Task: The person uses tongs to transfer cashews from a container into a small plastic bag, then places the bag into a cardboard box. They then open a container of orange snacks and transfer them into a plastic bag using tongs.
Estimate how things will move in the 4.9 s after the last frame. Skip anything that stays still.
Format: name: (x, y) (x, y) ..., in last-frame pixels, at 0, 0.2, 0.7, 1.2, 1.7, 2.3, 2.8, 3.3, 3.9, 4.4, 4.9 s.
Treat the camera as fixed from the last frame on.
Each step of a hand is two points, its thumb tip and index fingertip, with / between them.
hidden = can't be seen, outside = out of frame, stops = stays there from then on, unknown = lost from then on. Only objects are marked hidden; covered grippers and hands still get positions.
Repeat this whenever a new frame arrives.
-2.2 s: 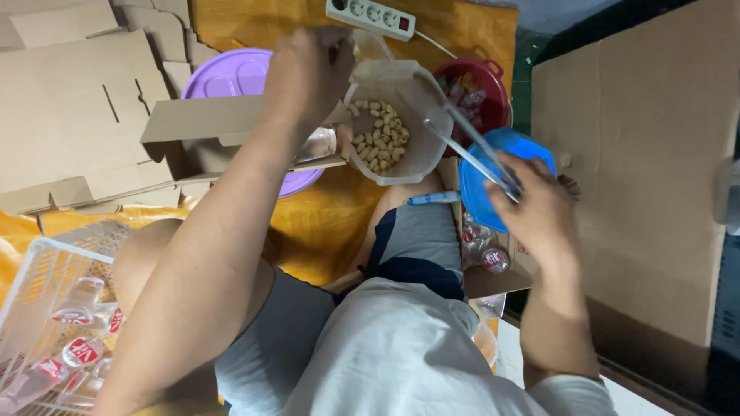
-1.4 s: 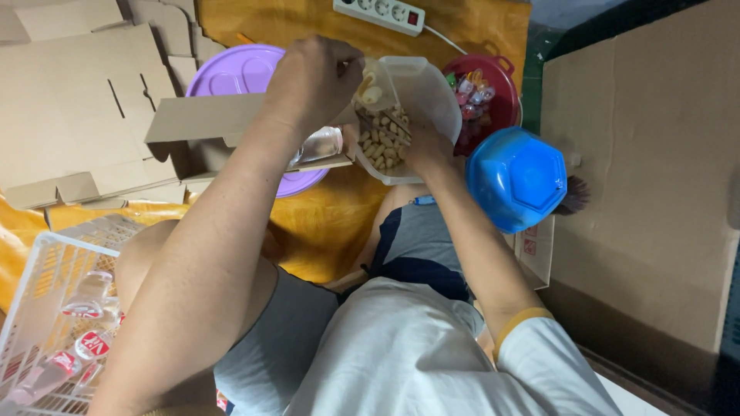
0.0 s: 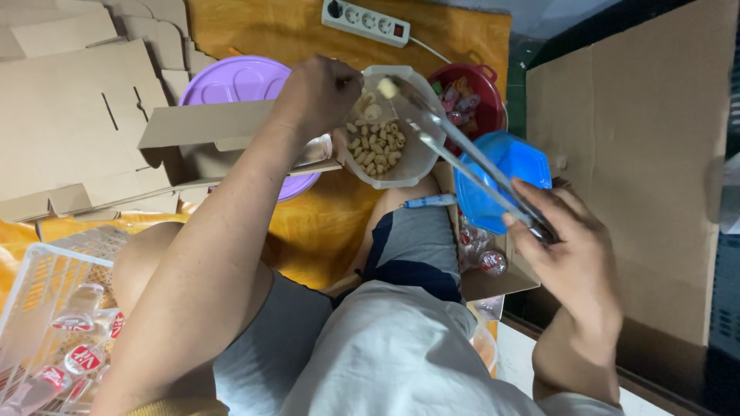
metal tongs: (474, 165) (468, 164) (419, 150) (379, 134) (377, 133) (425, 148) (460, 161) (475, 142) (417, 148) (395, 130) (395, 132)
small clear plastic bag of cashew snacks: (372, 104) (375, 104) (361, 73) (363, 85) (362, 90) (358, 93) (363, 101) (361, 83) (350, 71) (356, 84) (359, 84)
left hand: (350, 84)/(343, 102) (353, 85)/(356, 105) (340, 57)/(332, 84) (333, 68)/(328, 88) (337, 71)/(339, 90) (334, 74)/(334, 94) (346, 74)/(348, 94) (340, 72)/(339, 90) (332, 58)/(314, 80) (338, 62)/(337, 85) (336, 65)/(339, 86)
right hand: (511, 223)/(520, 183) (508, 223)/(516, 184) (439, 171)/(440, 152) (389, 153)/(396, 140) (392, 153)/(396, 141) (441, 172)/(439, 151) (502, 221)/(509, 178) (508, 200)/(518, 165) (436, 166)/(444, 164) (412, 151)/(416, 149) (418, 148)/(414, 141)

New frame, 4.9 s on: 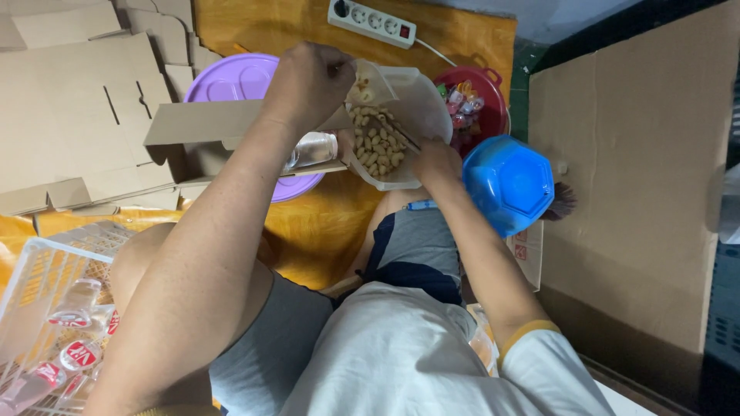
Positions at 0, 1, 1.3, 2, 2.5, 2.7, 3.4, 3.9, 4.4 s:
metal tongs: (399, 134) (493, 165) (446, 150) (378, 148) (435, 145) (482, 143) (470, 155) (374, 146) (388, 149)
small clear plastic bag of cashew snacks: (368, 86) (382, 102) (373, 74) (370, 85) (370, 89) (371, 87) (355, 48) (352, 67) (358, 74)
left hand: (345, 66)/(347, 87) (368, 79)/(375, 89) (354, 56)/(354, 78) (348, 68)/(357, 82) (352, 66)/(351, 86) (351, 67)/(339, 92) (332, 31)/(315, 62) (331, 51)/(351, 60) (337, 57)/(349, 76)
right hand: (422, 150)/(418, 143) (522, 227)/(537, 186) (463, 183)/(465, 157) (393, 164)/(399, 161) (457, 175)/(457, 150) (513, 198)/(521, 164) (488, 189)/(499, 160) (398, 169)/(389, 149) (409, 168)/(407, 153)

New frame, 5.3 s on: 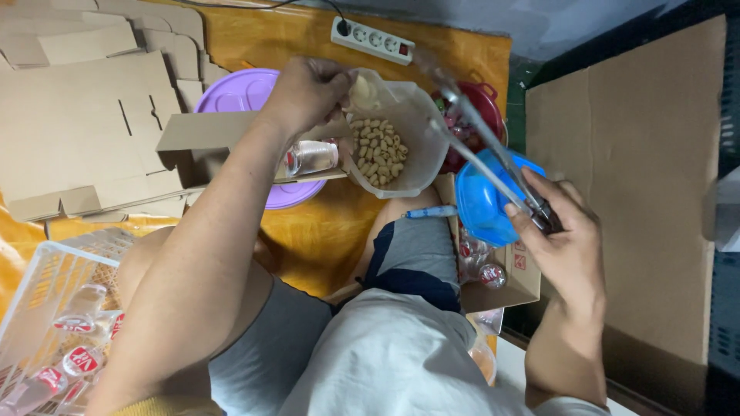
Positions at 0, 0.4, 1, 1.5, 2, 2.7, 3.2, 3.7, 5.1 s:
metal tongs: (486, 150) (463, 93) (539, 210) (505, 267) (471, 289) (468, 299) (463, 316) (463, 316) hidden
small clear plastic bag of cashew snacks: (368, 92) (372, 100) (325, 76) (324, 82) (327, 85) (365, 131) (366, 132) (358, 121) (324, 126)
blue plastic bowl: (499, 199) (499, 199) (499, 199) (513, 219) (506, 262) stops
left hand: (354, 73)/(356, 94) (355, 81)/(364, 92) (308, 57)/(321, 47) (302, 68)/(318, 64) (304, 72)/(320, 64) (359, 111)/(366, 105) (381, 140)/(379, 98) (369, 101)/(377, 99) (274, 92)/(273, 98)
right hand: (512, 212)/(527, 173) (472, 170)/(472, 145) (564, 242)/(565, 226) (543, 297)/(534, 294) (472, 296)/(482, 295) (378, 148)/(374, 130) (408, 121)/(401, 117) (402, 114)/(405, 100) (307, 186)/(312, 118)

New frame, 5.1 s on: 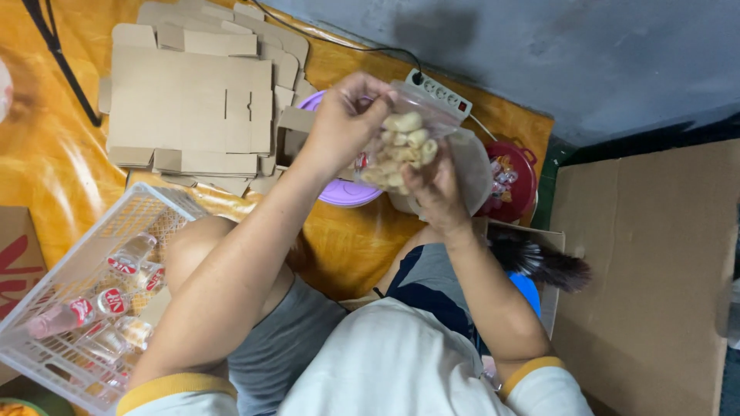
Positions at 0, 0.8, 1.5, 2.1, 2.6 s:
small clear plastic bag of cashew snacks: (405, 141) (329, 149) (331, 153) (311, 149) (322, 145)
left hand: (394, 100)/(393, 103) (288, 71)/(291, 75) (322, 174)/(332, 156) (358, 163)/(344, 162) (371, 250)/(367, 237)
right hand: (404, 171)/(412, 126) (365, 181)/(378, 167) (495, 269)/(496, 262) (501, 290)/(508, 289) (498, 272)/(506, 271)

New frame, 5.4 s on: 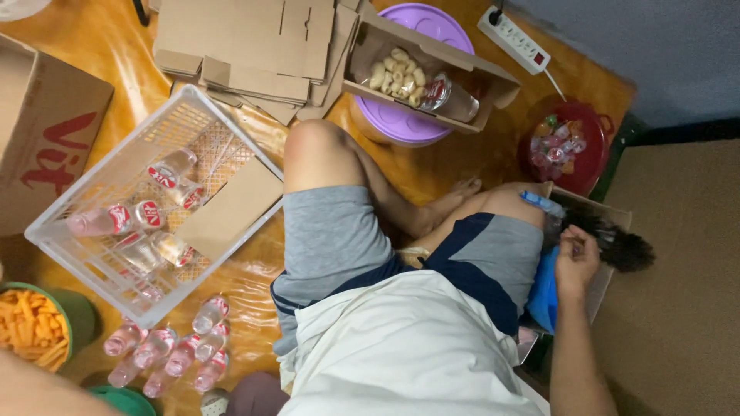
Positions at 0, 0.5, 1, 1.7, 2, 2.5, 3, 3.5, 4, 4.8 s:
blue plastic bowl: (546, 289) (546, 289) (546, 289) (546, 289) (546, 289) (546, 289) (553, 290) (572, 300) (562, 280) (562, 280)
right hand: (566, 236)/(573, 228) (567, 230)/(575, 231) (570, 223)/(581, 220) (566, 217)/(586, 208) (531, 159)/(545, 141) (557, 213)/(568, 196) (530, 295)/(547, 284) (623, 313)/(616, 298) (628, 328)/(622, 328) (482, 361)/(483, 344)

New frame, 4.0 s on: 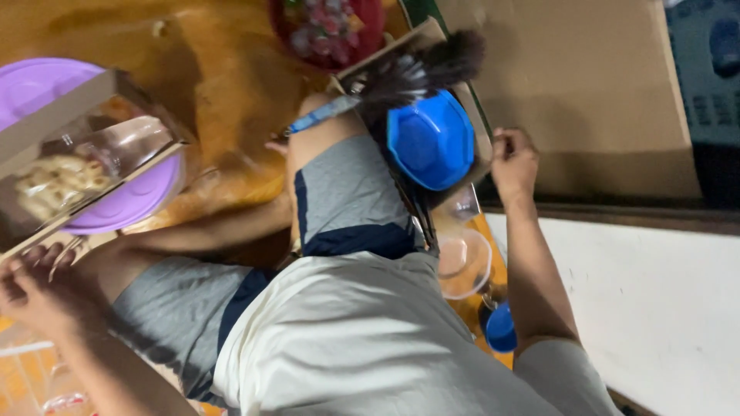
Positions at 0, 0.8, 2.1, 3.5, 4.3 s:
left hand: (14, 263)/(21, 260) (63, 245)/(78, 248) (79, 241)/(84, 245) (179, 214)/(174, 185) (215, 206)/(199, 211)
right hand: (501, 133)/(498, 137) (439, 249)/(429, 235) (420, 221)/(416, 222) (234, 187)/(222, 179) (243, 186)/(242, 175)

